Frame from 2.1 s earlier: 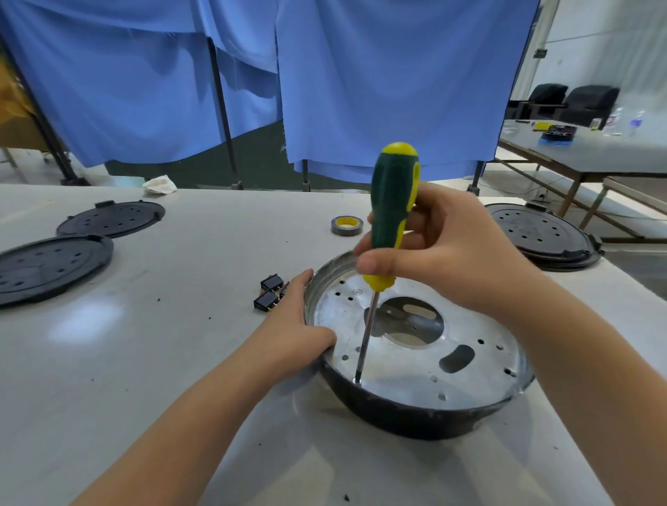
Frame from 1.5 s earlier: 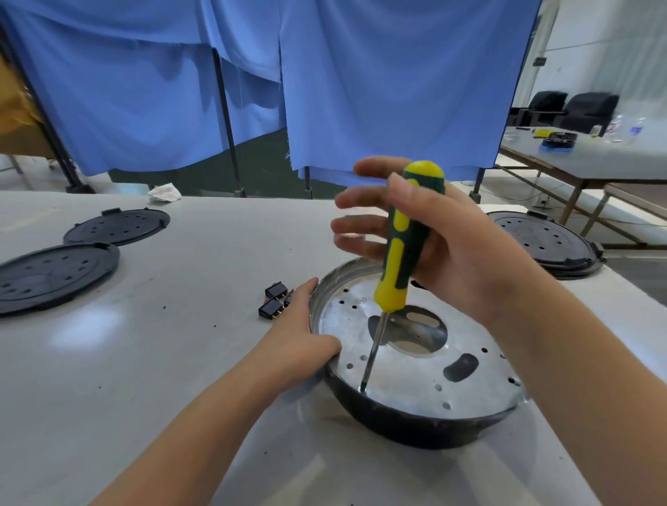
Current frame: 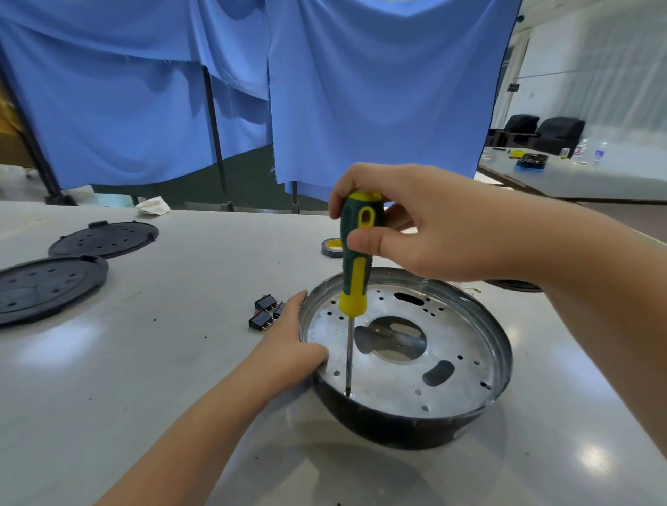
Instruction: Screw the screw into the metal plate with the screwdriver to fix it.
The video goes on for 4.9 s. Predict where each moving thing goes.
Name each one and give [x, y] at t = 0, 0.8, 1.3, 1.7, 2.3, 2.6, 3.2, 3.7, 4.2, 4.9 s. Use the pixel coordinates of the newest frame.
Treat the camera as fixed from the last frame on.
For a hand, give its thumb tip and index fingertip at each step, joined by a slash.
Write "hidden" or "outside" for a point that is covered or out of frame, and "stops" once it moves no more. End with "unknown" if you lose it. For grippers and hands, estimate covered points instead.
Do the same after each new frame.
green and yellow screwdriver: [354, 292] [441, 239] [535, 273] [499, 317] [520, 305] [516, 295] [497, 308] [511, 299] stops
round black base with metal plate: [404, 353] [397, 351] [383, 352] [386, 358] [424, 382] [432, 387] [404, 367] [420, 357] stops
silver screw: [347, 395] [340, 386] [340, 386] [342, 393] [414, 454] [443, 469] [418, 435] [468, 417] stops
left hand: [321, 353]/[307, 288] [310, 342]/[307, 282] [304, 337]/[307, 283] [313, 323]/[309, 286] [315, 311]/[317, 327] [330, 330]/[339, 332] [309, 315]/[316, 315] [321, 308]/[327, 315] [296, 353]/[286, 349] [293, 353]/[296, 343]
right hand: [339, 234]/[327, 219] [496, 192]/[490, 217] [515, 293]/[511, 293] [477, 322]/[488, 340] [483, 307]/[492, 327] [480, 293]/[482, 312] [466, 332]/[477, 340] [478, 306]/[482, 319] stops

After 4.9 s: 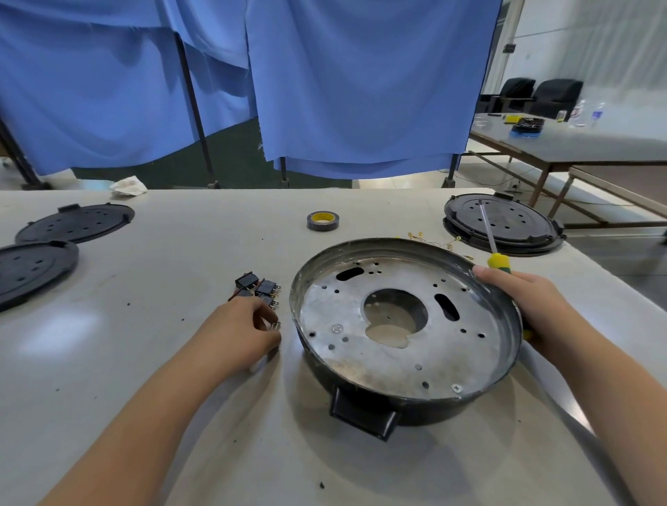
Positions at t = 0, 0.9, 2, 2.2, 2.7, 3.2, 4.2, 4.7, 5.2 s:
green and yellow screwdriver: [499, 264] [497, 262] [497, 263] [496, 262] [494, 262] [493, 262] [471, 224] [382, 213] [415, 234]
silver screw: hidden [319, 317] [309, 331] [309, 331] [310, 334] [310, 332] [310, 331] [310, 330] hidden
left hand: [276, 331]/[278, 321] [321, 303]/[326, 293] [291, 285]/[301, 259] [310, 316]/[316, 295] [312, 328]/[320, 301] [313, 326]/[318, 301] [328, 324]/[317, 315] [324, 317]/[310, 311] [316, 314]/[312, 313]
right hand: [470, 269]/[468, 286] [469, 266]/[467, 285] [470, 267]/[467, 288] [470, 267]/[467, 288] [469, 266]/[466, 287] [469, 266]/[465, 288] [464, 243]/[462, 253] [399, 222]/[403, 199] [396, 204]/[410, 174]

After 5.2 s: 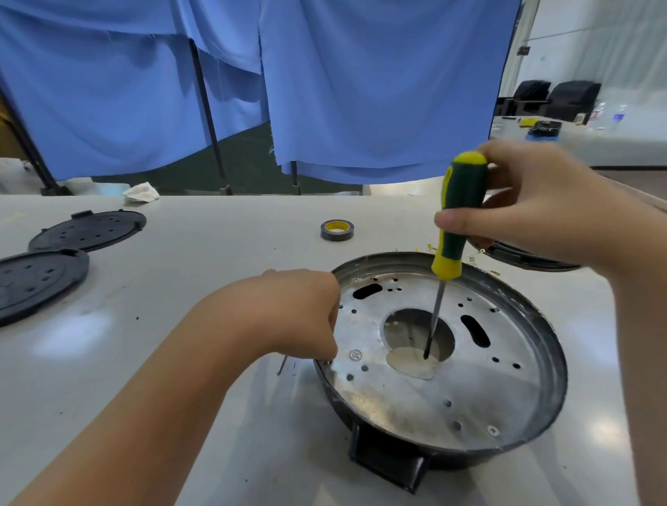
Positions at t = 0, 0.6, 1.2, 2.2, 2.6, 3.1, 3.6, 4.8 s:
green and yellow screwdriver: [449, 256] [435, 270] [436, 270] [412, 228] [334, 327] stops
left hand: [334, 338]/[329, 336] [329, 332]/[321, 333] [331, 333]/[334, 331] [330, 265]/[316, 265] [321, 283]/[317, 326] [321, 301]/[325, 329] [316, 308]/[317, 330] [326, 317]/[325, 341]
right hand: [429, 224]/[442, 188] [409, 236]/[425, 207] [413, 236]/[426, 207] [364, 263]/[383, 250] [331, 349]/[333, 344] [328, 350]/[342, 347] [329, 344]/[341, 348] [326, 347]/[323, 349]

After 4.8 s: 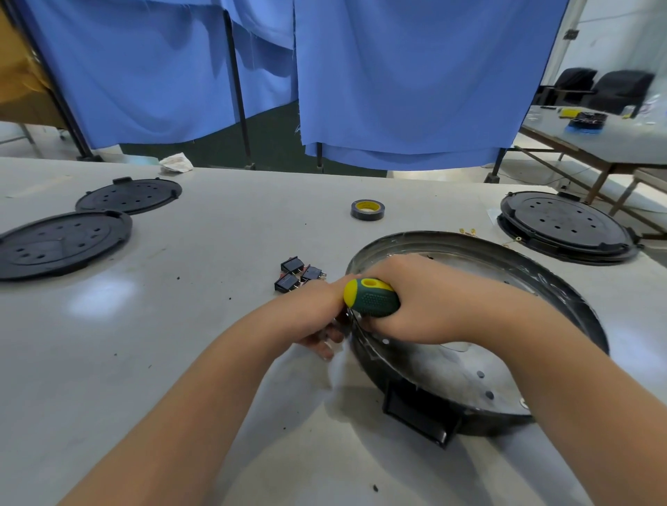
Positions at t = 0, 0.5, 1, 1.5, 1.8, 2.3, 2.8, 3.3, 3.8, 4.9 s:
green and yellow screwdriver: [375, 297] [378, 296] [397, 235] [466, 187] [423, 206] [416, 208] [398, 213] [395, 214] [394, 213] [379, 208]
round black base with metal plate: [471, 344] [476, 343] [472, 337] [469, 332] [470, 331] [469, 331] [467, 331] [471, 331] stops
left hand: [361, 289]/[357, 313] [361, 274]/[370, 302] [361, 315]/[360, 306] [361, 319]/[358, 306] [362, 288]/[359, 291] [358, 289]/[361, 292] [358, 290]/[363, 291] [358, 290]/[360, 292] [402, 283]/[394, 258] [374, 265]/[392, 255]
right hand: [365, 315]/[363, 316] [360, 321]/[371, 315] [373, 249]/[382, 242] [462, 122]/[456, 98] [430, 140]/[429, 120] [421, 145]/[425, 125] [377, 171]/[400, 127] [347, 161]/[439, 128] [362, 134]/[409, 137] [386, 189]/[368, 153]

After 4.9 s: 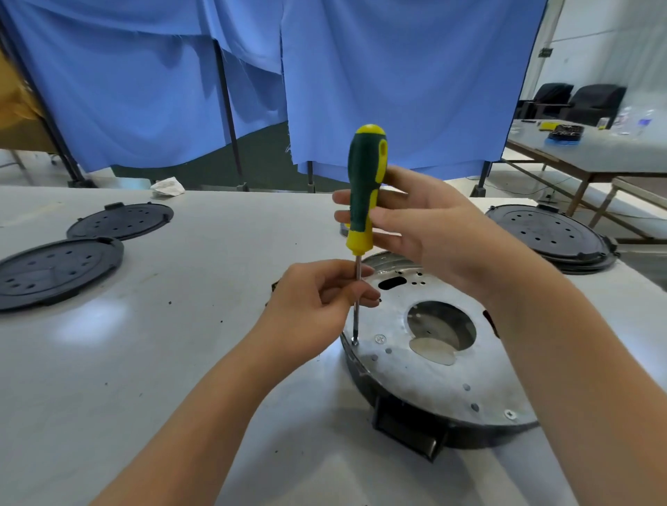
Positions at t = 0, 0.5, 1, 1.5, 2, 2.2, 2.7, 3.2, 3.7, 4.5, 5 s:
green and yellow screwdriver: [361, 232] [360, 225] [364, 227] [365, 233] [377, 229] [369, 234] [365, 236] [365, 229] [363, 235] [358, 232] [365, 227]
left hand: [359, 285]/[375, 275] [374, 289]/[369, 279] [376, 290]/[380, 274] [361, 284]/[378, 275] [376, 289]/[377, 283] [364, 282]/[381, 277] [371, 292]/[374, 283] [360, 283]/[386, 265] [370, 290]/[370, 282] [379, 291]/[371, 278] [357, 262]/[367, 273]
right hand: [366, 214]/[347, 181] [329, 226]/[367, 203] [347, 235]/[354, 203] [368, 216]/[349, 186] [335, 212]/[366, 194] [367, 231]/[346, 183] [340, 217]/[337, 203] [342, 231]/[358, 211] [364, 224]/[349, 190] [346, 234]/[340, 202] [330, 224]/[364, 201]

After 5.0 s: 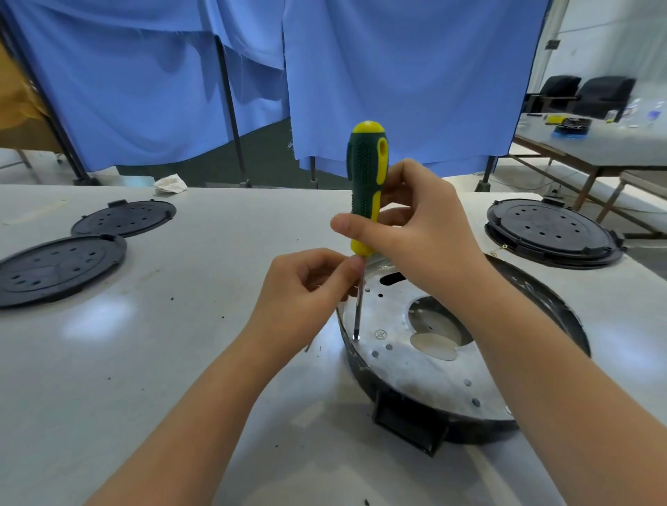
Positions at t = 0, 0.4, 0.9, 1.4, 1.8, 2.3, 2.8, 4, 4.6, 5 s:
green and yellow screwdriver: [364, 221] [426, 207] [351, 313] [354, 354] [397, 260] [382, 236] [420, 230] [498, 251] [503, 239] [496, 222]
round black base with metal plate: [456, 341] [456, 341] [462, 347] [459, 359] [442, 365] [442, 365] [440, 365] [460, 370] [453, 351] [447, 327]
silver screw: [513, 409] [513, 409] [513, 409] [513, 409] [513, 409] [513, 409] [536, 412] [562, 397] [552, 367] [541, 348]
silver screw: [355, 338] [360, 397] [360, 397] [360, 397] [360, 397] [360, 397] [357, 398] [395, 427] [392, 409] [394, 401]
silver screw: [308, 345] [308, 345] [310, 327] [311, 309] [328, 298] [363, 276] [418, 280] [483, 298] [480, 285] [468, 267]
left hand: [357, 257]/[367, 268] [308, 290]/[324, 287] [316, 318]/[303, 326] [324, 314]/[330, 309] [304, 253]/[302, 243] [356, 271]/[354, 253] [329, 300]/[340, 264] [340, 314]/[338, 318] [331, 303]/[325, 305] [327, 277]/[328, 288]
right hand: [329, 218]/[363, 195] [397, 176]/[387, 173] [337, 340]/[372, 330] [355, 391]/[384, 372] [363, 303]/[372, 296] [354, 278]/[358, 263] [397, 257]/[398, 256] [479, 285]/[487, 281] [477, 271]/[486, 270] [465, 252]/[475, 250]

